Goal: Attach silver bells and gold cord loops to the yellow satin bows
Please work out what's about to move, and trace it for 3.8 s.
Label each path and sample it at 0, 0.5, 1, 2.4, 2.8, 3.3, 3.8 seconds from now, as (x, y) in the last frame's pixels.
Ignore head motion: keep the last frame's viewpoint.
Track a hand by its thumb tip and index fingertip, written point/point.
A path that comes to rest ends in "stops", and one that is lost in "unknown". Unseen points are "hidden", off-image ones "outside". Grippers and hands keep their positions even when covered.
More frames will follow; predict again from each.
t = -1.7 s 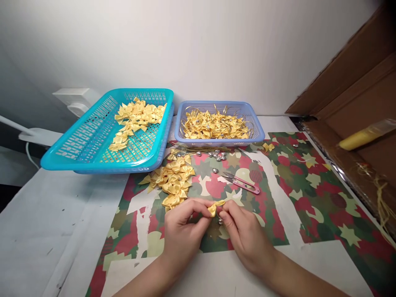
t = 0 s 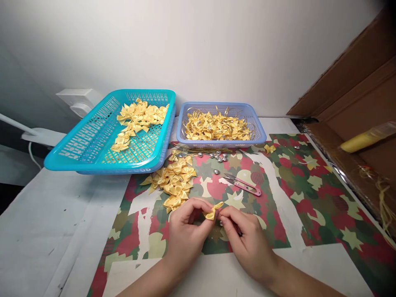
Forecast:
left hand: (214, 212)/(212, 216) (214, 215)/(215, 222) (210, 216)/(214, 223) (212, 215)/(215, 225) (213, 217)/(216, 226) (214, 216)/(215, 221) (214, 220)/(216, 222)
right hand: (224, 217)/(218, 229) (225, 221)/(221, 234) (224, 220)/(220, 233) (226, 222)/(222, 235) (227, 221)/(222, 236) (225, 218)/(222, 232) (223, 218)/(219, 231)

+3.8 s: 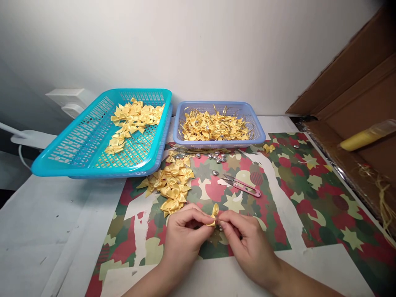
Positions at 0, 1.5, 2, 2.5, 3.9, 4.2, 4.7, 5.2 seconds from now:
yellow satin bow with silver bell: (214, 216) (216, 218) (216, 217) (218, 217) (218, 216) (216, 216) (217, 215) (219, 225)
left hand: (213, 223)/(215, 226) (214, 224)/(217, 228) (212, 223)/(217, 227) (214, 224)/(221, 234) (214, 221)/(220, 232) (213, 220)/(216, 225) (215, 219)/(211, 223) (214, 222)/(219, 235)
right hand: (223, 222)/(218, 235) (225, 221)/(216, 230) (225, 222)/(220, 233) (225, 215)/(219, 225) (224, 216)/(220, 227) (224, 225)/(225, 232) (222, 225)/(227, 228) (221, 219)/(220, 223)

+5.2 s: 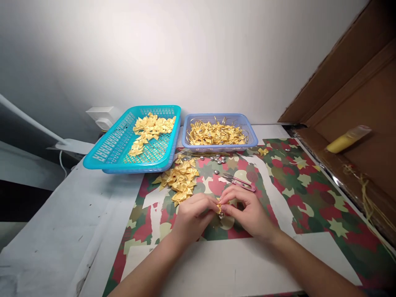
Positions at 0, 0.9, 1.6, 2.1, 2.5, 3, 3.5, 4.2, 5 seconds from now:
yellow satin bow with silver bell: (219, 209) (217, 207) (218, 204) (217, 204) (217, 208) (219, 211) (225, 222) (227, 226) (229, 230)
sewing needle with thread: (217, 199) (219, 201) (262, 174) (253, 167) (251, 166) (244, 161) (245, 162) (220, 164) (210, 166)
left hand: (215, 206)/(219, 216) (210, 205)/(217, 209) (216, 205)/(225, 206) (219, 202)/(215, 202) (216, 196)/(217, 200) (228, 215)/(222, 200) (231, 225)/(222, 224) (227, 246)/(221, 237) (224, 233)/(226, 226)
right hand: (221, 205)/(220, 207) (220, 199)/(222, 208) (270, 176)/(269, 181) (256, 170)/(258, 177) (254, 171)/(256, 177) (252, 171)/(256, 180) (250, 170)/(258, 181) (212, 165)/(218, 171) (206, 166)/(207, 165)

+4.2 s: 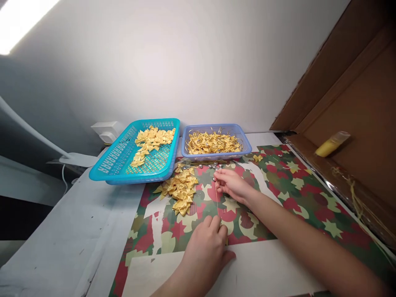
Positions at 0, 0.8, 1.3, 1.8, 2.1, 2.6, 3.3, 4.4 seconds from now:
yellow satin bow with silver bell: (227, 231) (229, 236) (229, 238) (226, 239) (222, 235) stops
gold cord loop: hidden hidden hidden hidden (191, 168) (208, 198) (216, 197) (209, 213)
sewing needle with thread: (218, 171) (209, 174) hidden hidden hidden hidden hidden (205, 178)
left hand: (229, 253)/(222, 243) (225, 240)/(226, 232) (227, 232)/(224, 237) (226, 235)/(224, 241) (210, 217)/(210, 208) (205, 204)/(206, 212) (207, 205)/(207, 213) (207, 201)/(202, 209)
right hand: (211, 172)/(216, 177) (205, 174)/(206, 173) (183, 170)/(185, 163) unknown

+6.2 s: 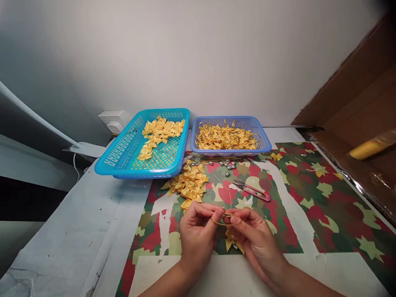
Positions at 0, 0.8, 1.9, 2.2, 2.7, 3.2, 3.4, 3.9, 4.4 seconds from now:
gold cord loop: (223, 223) (231, 227) (235, 231) (232, 233) (231, 235) (233, 233) (236, 233) (239, 235) (241, 235)
left hand: (222, 209)/(212, 220) (227, 219)/(232, 226) (232, 225)/(238, 225) (228, 223)/(233, 227) (226, 224)/(229, 233) (231, 225)/(231, 224) (231, 228)/(234, 223) (229, 229)/(233, 227) (233, 230)/(231, 222)
right hand: (232, 217)/(235, 219) (236, 218)/(239, 222) (237, 218)/(240, 224) (234, 223)/(238, 222) (235, 224)/(232, 227) (237, 221)/(234, 228) stops

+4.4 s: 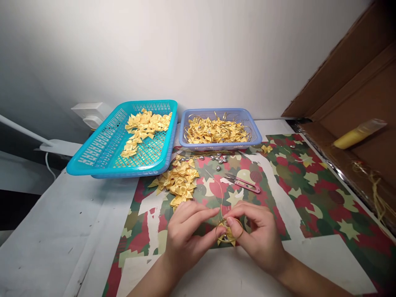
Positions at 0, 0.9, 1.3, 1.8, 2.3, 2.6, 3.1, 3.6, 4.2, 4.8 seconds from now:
gold cord loop: (230, 230) (224, 226) (223, 229) (223, 229) (223, 229) (223, 230) (220, 233) (223, 231) (230, 232) (229, 229)
left hand: (223, 226)/(221, 217) (216, 218)/(222, 223) (216, 221)/(224, 221) (217, 222)/(225, 220) (218, 220)/(225, 220) (217, 220)/(224, 219) (216, 220)/(220, 224) (218, 220)/(220, 219) (218, 226)/(224, 225) (212, 216)/(213, 219)
right hand: (229, 217)/(225, 226) (229, 217)/(224, 222) (227, 216)/(225, 223) (228, 216)/(226, 223) (227, 216)/(225, 223) (228, 216)/(226, 223) (224, 222)/(224, 220) (225, 218)/(227, 227) (223, 223)/(226, 232) (228, 219)/(231, 227)

